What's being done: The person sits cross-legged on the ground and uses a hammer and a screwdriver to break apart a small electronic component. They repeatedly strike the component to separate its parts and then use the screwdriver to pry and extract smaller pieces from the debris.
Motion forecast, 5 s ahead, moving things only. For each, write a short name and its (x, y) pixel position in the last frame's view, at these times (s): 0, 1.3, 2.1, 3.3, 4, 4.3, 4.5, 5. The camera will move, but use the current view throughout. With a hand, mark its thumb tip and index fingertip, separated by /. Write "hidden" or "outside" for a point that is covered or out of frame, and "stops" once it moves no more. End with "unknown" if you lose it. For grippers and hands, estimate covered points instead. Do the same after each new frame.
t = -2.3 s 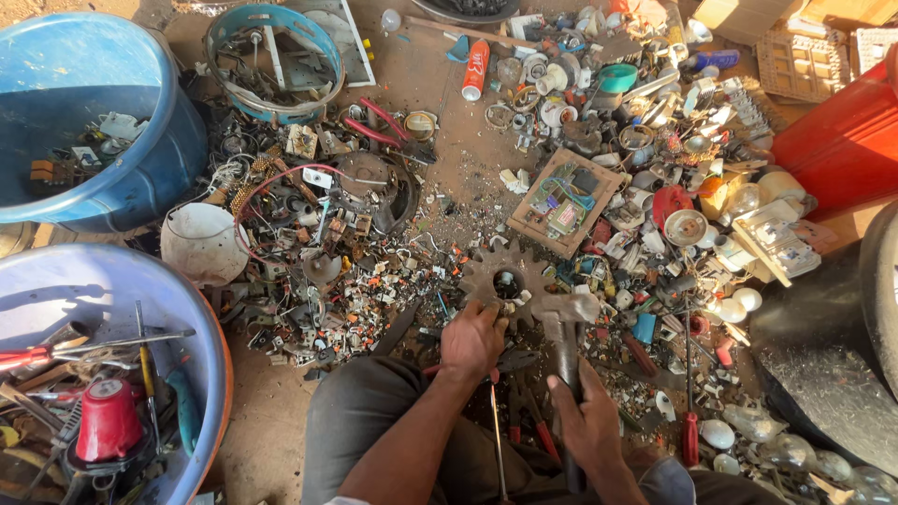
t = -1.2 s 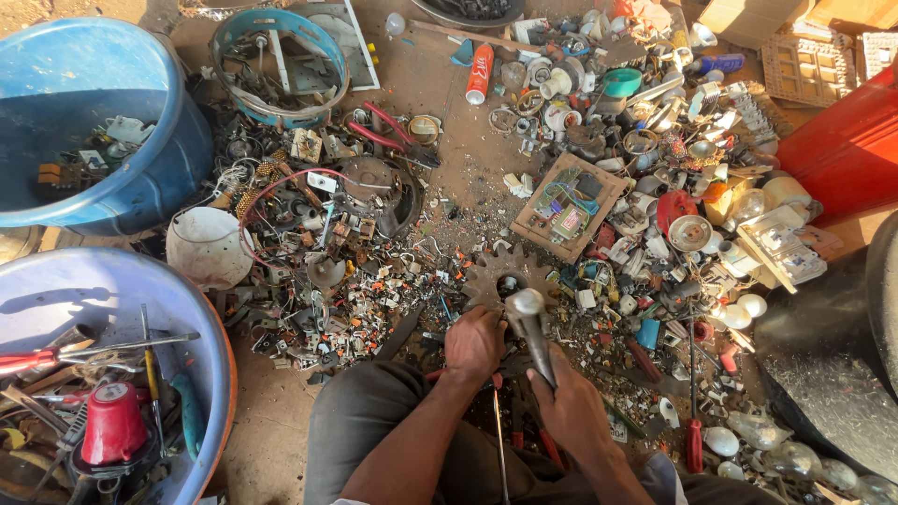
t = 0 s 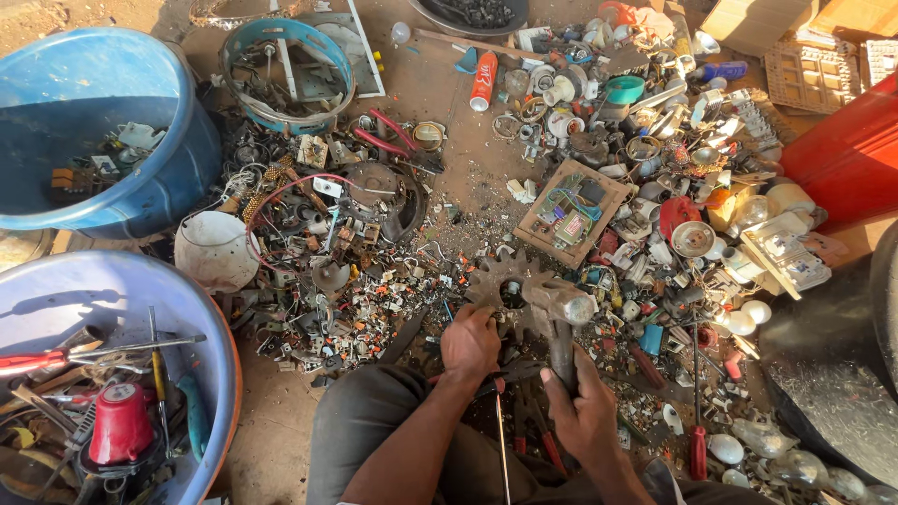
metal hammer: (560, 344) (530, 338) (573, 330) (557, 330) (545, 333) (538, 335) (538, 333) (532, 342)
small dark electrical component: hidden hidden (510, 289) (482, 312) hidden hidden hidden hidden
left hand: (491, 320)/(490, 309) (434, 293)/(424, 282) (432, 291)/(422, 277) (487, 314)/(485, 308) (491, 317)/(489, 317) stops
right hand: (546, 374)/(560, 341) (523, 365)/(529, 338) (562, 363)/(573, 335) (549, 360)/(552, 351) (536, 362)/(548, 345) (533, 366)/(548, 348) (533, 365)/(547, 347) (528, 373)/(544, 355)

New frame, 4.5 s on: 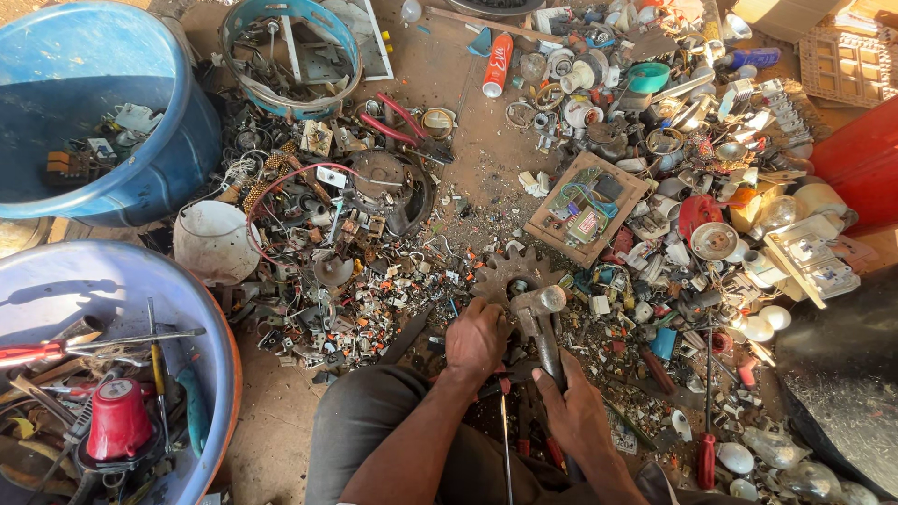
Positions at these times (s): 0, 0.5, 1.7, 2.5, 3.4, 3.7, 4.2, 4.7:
metal hammer: (544, 338) (538, 346) (542, 342) (559, 347) (549, 347) (546, 344) (553, 344) (562, 352)
right hand: (538, 372)/(554, 352) (533, 379)/(550, 359) (535, 375)/(551, 350) (550, 370)/(555, 357) (538, 377)/(555, 349) (541, 380)/(559, 351) (543, 376)/(556, 350) (552, 368)/(550, 370)

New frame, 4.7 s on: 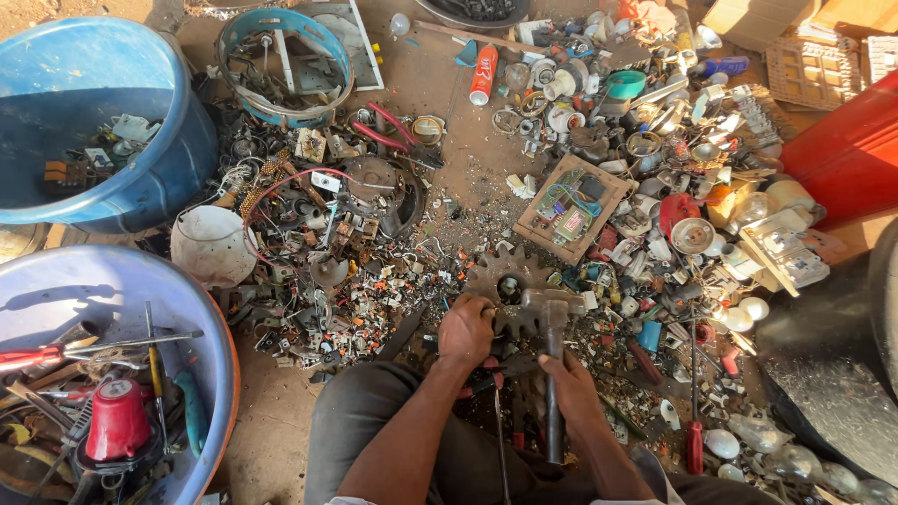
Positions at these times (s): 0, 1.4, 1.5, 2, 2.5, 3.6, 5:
left hand: (490, 309)/(489, 306) (449, 300)/(449, 298) (456, 301)/(458, 300) (486, 317)/(483, 315) (491, 320)/(488, 315) (456, 293)/(452, 288) (485, 303)/(484, 300)
right hand: (544, 359)/(542, 362) (499, 317)/(502, 312) (496, 317)/(502, 314) outside outside (544, 363)/(565, 330) (543, 363)/(552, 339)

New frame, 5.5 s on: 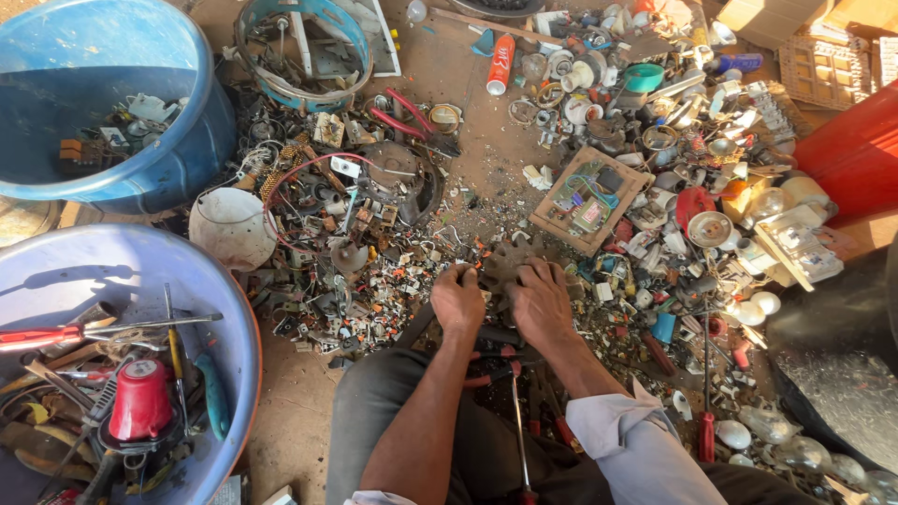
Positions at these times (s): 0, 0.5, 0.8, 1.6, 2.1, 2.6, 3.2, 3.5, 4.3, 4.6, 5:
metal hammer: hidden hidden hidden (554, 342) (554, 342) (552, 336) (579, 330) (584, 331) (569, 330) (562, 324) (554, 325)
white plastic socket piece: hidden hidden hidden hidden (486, 290) (500, 299) (516, 290) (519, 299) (514, 303) stops
left hand: (471, 270)/(470, 271) (473, 268)/(470, 268) (474, 269)/(471, 268) (470, 279)/(470, 279) (482, 297)/(492, 271) (502, 305)/(502, 272) (509, 305)/(509, 274) (514, 315)/(515, 298) (508, 323)/(495, 280) (506, 322)/(496, 278) (507, 318)/(495, 271)
right hand: (515, 293)/(509, 286) (511, 294)/(506, 289) (512, 287)/(512, 281) outside (557, 373)/(583, 335) (543, 356)/(549, 340) (572, 351)/(566, 337) (576, 351)/(570, 338) (568, 356)/(589, 319) (560, 354)/(580, 315) (556, 355)/(570, 314)

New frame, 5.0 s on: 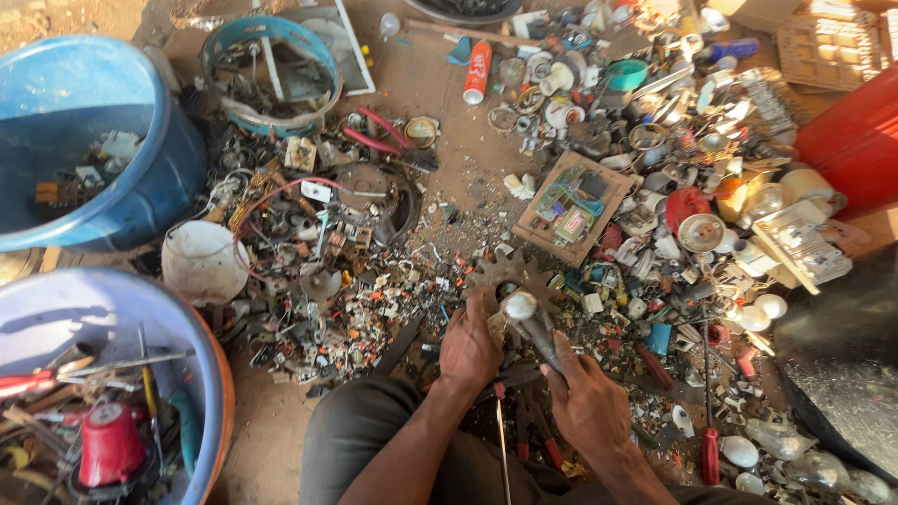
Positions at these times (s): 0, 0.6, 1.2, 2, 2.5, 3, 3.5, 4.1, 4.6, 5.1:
metal hammer: (540, 341) (557, 337) (533, 341) (536, 354) (539, 356) (560, 362) (550, 364) (559, 375) stops
left hand: (494, 334)/(478, 288) (491, 339)/(478, 289) (487, 340)/(477, 288) (485, 343)/(477, 292) (478, 336)/(465, 286) (482, 312)/(481, 307) (473, 317)/(479, 319) (465, 334)/(469, 322) (486, 316)/(486, 307) (697, 425)/(701, 405)
right hand: (543, 373)/(557, 329) (550, 368)/(572, 328) (541, 381)/(554, 342) (541, 391)/(553, 349) (539, 382)/(553, 345) (546, 373)/(550, 371) (537, 384)/(549, 366) (621, 408)/(623, 397) (736, 436)/(754, 411) (560, 444)/(565, 421)

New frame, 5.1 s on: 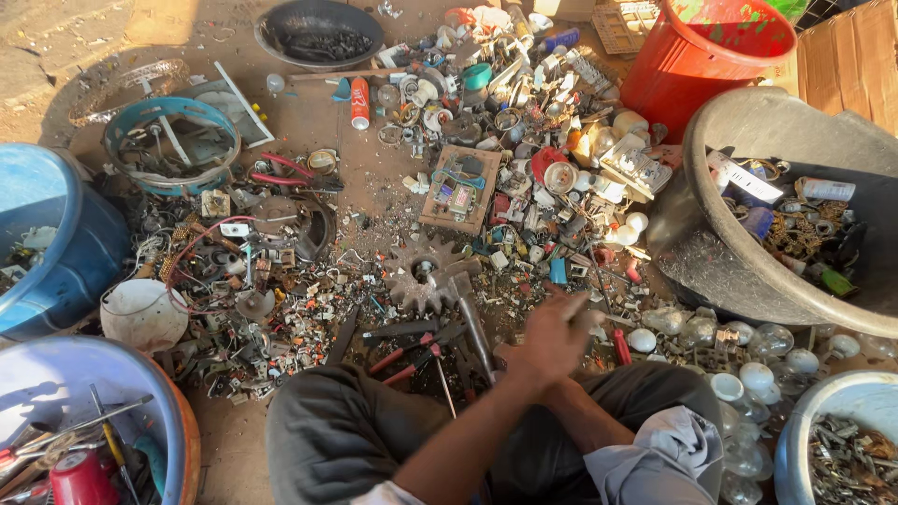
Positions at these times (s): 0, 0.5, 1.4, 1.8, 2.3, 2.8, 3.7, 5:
metal hammer: (469, 310) (472, 310) (467, 287) (451, 284) (447, 280) (455, 264) (433, 266) (462, 288)
left hand: (580, 313)/(580, 297) (408, 298)/(406, 294) (418, 284)/(413, 280) (355, 266)/(368, 276) (339, 270)/(347, 276) (338, 269)/(351, 274) (334, 261)/(353, 273) (412, 285)/(414, 282)
right hand: (498, 376)/(501, 358) (474, 346)/(488, 326) (476, 299)/(464, 315) (459, 312)/(465, 304) (452, 309)/(462, 303) (454, 297)/(458, 288) (456, 299)/(461, 292) (458, 317)/(469, 323)

